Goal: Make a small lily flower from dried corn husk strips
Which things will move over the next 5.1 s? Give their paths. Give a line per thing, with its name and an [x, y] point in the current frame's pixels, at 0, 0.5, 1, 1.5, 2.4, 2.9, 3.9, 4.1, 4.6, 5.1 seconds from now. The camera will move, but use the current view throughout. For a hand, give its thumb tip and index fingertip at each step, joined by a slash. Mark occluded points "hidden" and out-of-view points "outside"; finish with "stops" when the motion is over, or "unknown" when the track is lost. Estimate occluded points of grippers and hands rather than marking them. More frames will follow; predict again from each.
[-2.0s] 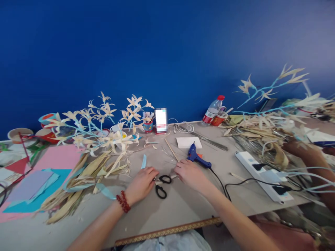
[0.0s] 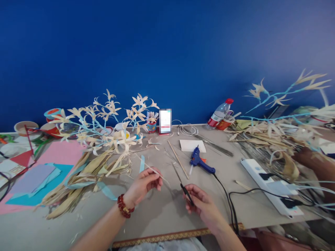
black-handled scissors: [184, 188] [182, 183] [180, 181] [174, 196] [174, 195] [175, 186] [173, 194] stops
pale corn husk strip: [156, 174] [161, 179] [161, 173] [156, 168] [157, 166] [160, 167] [162, 168] stops
light blue ribbon: [106, 190] [111, 194] [113, 195] [110, 191] stops
left hand: [160, 174]/[161, 177] [169, 182]/[171, 185] [169, 183]/[168, 186] [162, 172]/[165, 171] [165, 172]/[166, 174] [168, 176]/[167, 181] [165, 179]/[163, 186] stops
right hand: [187, 193]/[185, 191] [172, 191]/[175, 189] [170, 186]/[178, 183] [175, 206]/[176, 203] [171, 200]/[178, 202] [174, 192]/[177, 193] [171, 201]/[178, 201] [171, 200]/[178, 201] [171, 203]/[178, 202] [170, 204]/[179, 203]

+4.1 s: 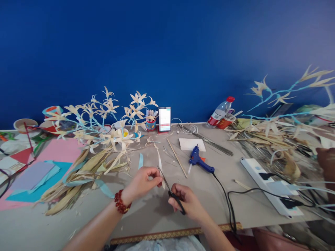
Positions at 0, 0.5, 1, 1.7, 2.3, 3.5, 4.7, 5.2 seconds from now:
pale corn husk strip: [160, 166] [161, 167] [161, 168] [163, 171] [159, 176] [156, 172] stops
right hand: [168, 199]/[176, 199] [168, 202]/[175, 200] [167, 202]/[176, 201] [168, 202]/[178, 203] [168, 199]/[175, 198] [164, 204]/[168, 201] [163, 206]/[174, 204] [164, 207]/[173, 204]

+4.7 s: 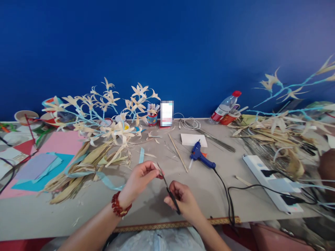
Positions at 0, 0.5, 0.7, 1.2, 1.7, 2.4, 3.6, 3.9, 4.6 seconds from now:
black-handled scissors: [169, 190] [169, 192] [169, 192] [169, 192] [169, 192] [170, 170] [167, 185] [166, 187] [167, 189]
pale corn husk strip: [157, 167] [158, 168] [159, 170] [159, 172] [159, 175] [162, 177] [153, 165] [156, 167] [156, 169]
left hand: [161, 170]/[160, 174] [163, 170]/[161, 175] [163, 172]/[161, 177] [164, 174]/[160, 179] [163, 177]/[160, 181] [159, 185]/[160, 189] [155, 166]/[156, 169] [158, 168]/[159, 172] [158, 169]/[157, 173]
right hand: [163, 200]/[174, 198] [165, 200]/[173, 197] [165, 200]/[173, 196] [164, 201]/[174, 198] [164, 201]/[175, 199] [160, 181]/[167, 171] [167, 193]/[168, 190] [162, 197]/[169, 193] [163, 198]/[171, 194]

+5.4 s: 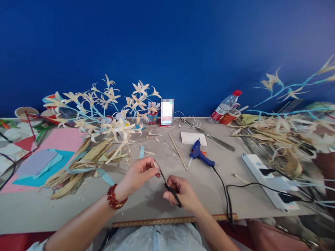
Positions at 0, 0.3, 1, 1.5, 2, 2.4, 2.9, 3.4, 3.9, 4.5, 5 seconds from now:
black-handled scissors: [167, 185] [168, 185] [169, 185] [169, 186] [168, 186] [172, 181] [175, 173] [173, 177] [168, 179] stops
pale corn husk strip: [157, 167] [158, 168] [159, 171] [159, 173] [159, 174] [159, 172] [156, 169] [154, 167] [155, 168] [161, 173] [161, 173]
left hand: [160, 169]/[157, 172] [161, 172]/[158, 174] [163, 171]/[163, 173] [162, 176]/[163, 178] [162, 176]/[164, 178] [163, 175]/[162, 179] [157, 169]/[159, 174] [154, 166]/[154, 171] [155, 168]/[155, 172] [153, 175]/[163, 171] [145, 164]/[145, 174]
right hand: [163, 195]/[171, 191] [164, 195]/[172, 190] [165, 194]/[174, 191] [165, 196]/[173, 191] [164, 195]/[174, 191] [164, 187]/[176, 186] [174, 179]/[180, 174] [176, 185]/[180, 174] [177, 184]/[178, 178] [164, 175]/[163, 176] [170, 175]/[164, 176]

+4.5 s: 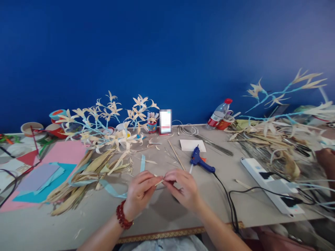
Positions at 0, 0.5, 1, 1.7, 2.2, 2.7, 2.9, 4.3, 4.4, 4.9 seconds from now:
pale corn husk strip: [162, 180] [163, 181] [170, 172] [164, 181] [162, 179] [167, 178] [165, 179] [164, 181] [168, 180] [168, 179]
left hand: [155, 183]/[164, 179] [147, 172]/[147, 183] [134, 173]/[131, 183] [160, 178]/[163, 181] [159, 179]/[162, 182] [164, 179]/[167, 178] [162, 177]/[166, 180] [157, 177]/[162, 178] [162, 181]/[168, 182] [163, 181]/[168, 183]
right hand: [166, 182]/[164, 183] [171, 182]/[165, 183] [172, 172]/[175, 175] [166, 181]/[168, 182] [165, 180]/[165, 184] [170, 178]/[170, 182] [170, 179]/[170, 184] stops

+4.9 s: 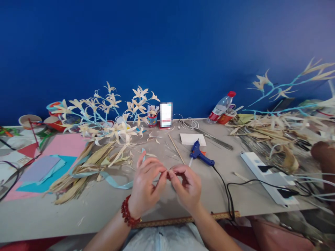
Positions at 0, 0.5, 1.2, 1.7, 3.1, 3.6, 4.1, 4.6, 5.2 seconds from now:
pale corn husk strip: [167, 171] [166, 174] [162, 169] [161, 170] [164, 171] [161, 169] [161, 171] [162, 171] [164, 171]
left hand: [163, 173]/[168, 175] [160, 173]/[164, 177] [158, 172]/[161, 175] [158, 171]/[161, 175] [158, 171]/[162, 174] [159, 172]/[162, 173] [152, 170]/[155, 174] [151, 166]/[154, 168] [160, 171]/[164, 174]
right hand: [172, 173]/[171, 174] [175, 168]/[174, 173] [176, 166]/[173, 167] [176, 165]/[173, 168] [173, 167]/[172, 170] [166, 169]/[164, 172] [170, 168]/[169, 172] [175, 170]/[173, 174] [168, 170]/[167, 172]

